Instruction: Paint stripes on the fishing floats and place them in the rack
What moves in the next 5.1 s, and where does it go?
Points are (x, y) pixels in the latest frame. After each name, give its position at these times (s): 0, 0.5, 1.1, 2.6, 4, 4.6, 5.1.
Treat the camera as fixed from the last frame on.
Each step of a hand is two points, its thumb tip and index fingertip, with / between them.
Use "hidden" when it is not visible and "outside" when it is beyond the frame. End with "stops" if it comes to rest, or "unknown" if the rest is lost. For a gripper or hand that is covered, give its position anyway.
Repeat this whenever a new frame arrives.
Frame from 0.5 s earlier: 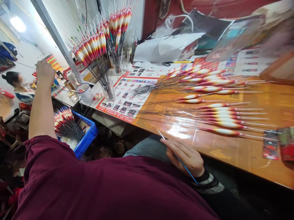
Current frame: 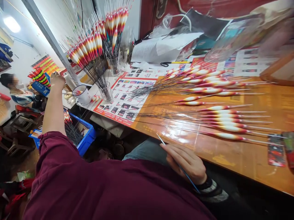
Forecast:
blue-handled paintbrush: (179, 165) (190, 171) (255, 196) outside outside (255, 169) (252, 168)
red and white fishing float: (227, 136) (227, 136) (227, 136) outside outside outside outside
left hand: (71, 79)/(67, 79) (116, 106)/(118, 105) (162, 118)/(160, 119) (213, 116)/(208, 119) (213, 119)/(207, 120) (214, 120)/(207, 123) (214, 121)/(206, 123)
right hand: (167, 152)/(164, 146) (173, 153)/(171, 148) (228, 176)/(232, 164) outside (287, 169)/(291, 154) (241, 156)/(242, 143) (235, 154)/(239, 142)

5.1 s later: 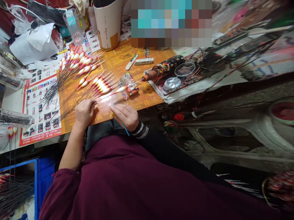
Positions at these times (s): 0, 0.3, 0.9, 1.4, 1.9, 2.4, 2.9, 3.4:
blue-handled paintbrush: (120, 118) (120, 118) (120, 118) (123, 124) (92, 142) (78, 146) stops
red and white fishing float: (122, 89) (121, 89) (120, 90) (121, 91) (109, 105) (96, 116) stops
left hand: (96, 102)/(96, 104) (96, 102)/(96, 104) (96, 102)/(96, 105) (85, 110)/(86, 111) (74, 125)/(73, 125) (75, 128)/(74, 127) stops
right hand: (114, 115)/(108, 109) (115, 114)/(110, 109) (115, 114)/(110, 107) (115, 119)/(110, 115) (89, 141)/(79, 142) (77, 144)/(66, 143) stops

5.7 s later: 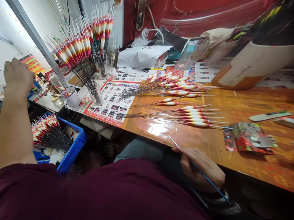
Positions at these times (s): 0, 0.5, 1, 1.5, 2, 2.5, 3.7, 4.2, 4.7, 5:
blue-handled paintbrush: (199, 170) (199, 170) (192, 160) outside hidden hidden hidden hidden outside (282, 172)
red and white fishing float: (200, 124) (200, 124) (200, 124) (200, 124) (200, 124) (200, 124) (225, 113) (228, 117) (236, 119) (237, 121)
left hand: (39, 67)/(31, 77) (57, 79)/(47, 87) (85, 92)/(78, 92) (161, 111)/(160, 109) (172, 109)/(165, 108) (168, 110)/(165, 109) (174, 112)/(174, 110) (180, 112)/(177, 112) (185, 112)/(181, 113) (188, 114)/(183, 116)
right hand: (180, 153)/(178, 146) (180, 155)/(178, 147) (182, 154)/(179, 145) outside unknown

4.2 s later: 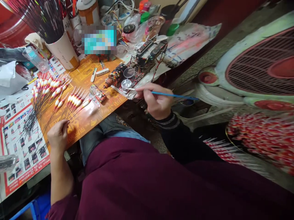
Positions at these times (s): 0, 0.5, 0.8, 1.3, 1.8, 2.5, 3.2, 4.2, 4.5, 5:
blue-handled paintbrush: (161, 94) (117, 116) (113, 114) (112, 114) (111, 114) (104, 127) (100, 128) (101, 126) (101, 126) (105, 130)
red and white fishing float: (85, 104) (88, 102) (90, 101) (91, 101) (91, 101) (93, 101) (95, 101) stops
left hand: (68, 123)/(69, 122) (70, 120)/(71, 120) (73, 117)/(75, 118) (75, 117)/(76, 118) (75, 118)/(76, 118) (76, 118)/(77, 119) (78, 119)/(78, 120) (78, 119)/(78, 120) (78, 119)/(79, 120) (73, 126)/(74, 126)
right hand: (143, 90)/(134, 91) (109, 114)/(102, 111) (107, 113)/(101, 109) unknown

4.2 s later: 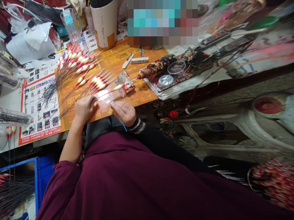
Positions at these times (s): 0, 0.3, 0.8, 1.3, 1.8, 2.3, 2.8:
blue-handled paintbrush: (118, 114) (118, 114) (122, 118) (92, 138) (80, 140) stops
red and white fishing float: (118, 87) (119, 87) (120, 87) (121, 94) (114, 101) stops
left hand: (96, 99)/(96, 100) (96, 99)/(96, 101) (89, 104)/(90, 105) (75, 122)/(74, 123) (76, 125)/(74, 125) stops
right hand: (113, 110)/(109, 105) (113, 111)/(109, 105) (115, 113)/(109, 109) (90, 137)/(81, 137) (78, 140)/(70, 140) stops

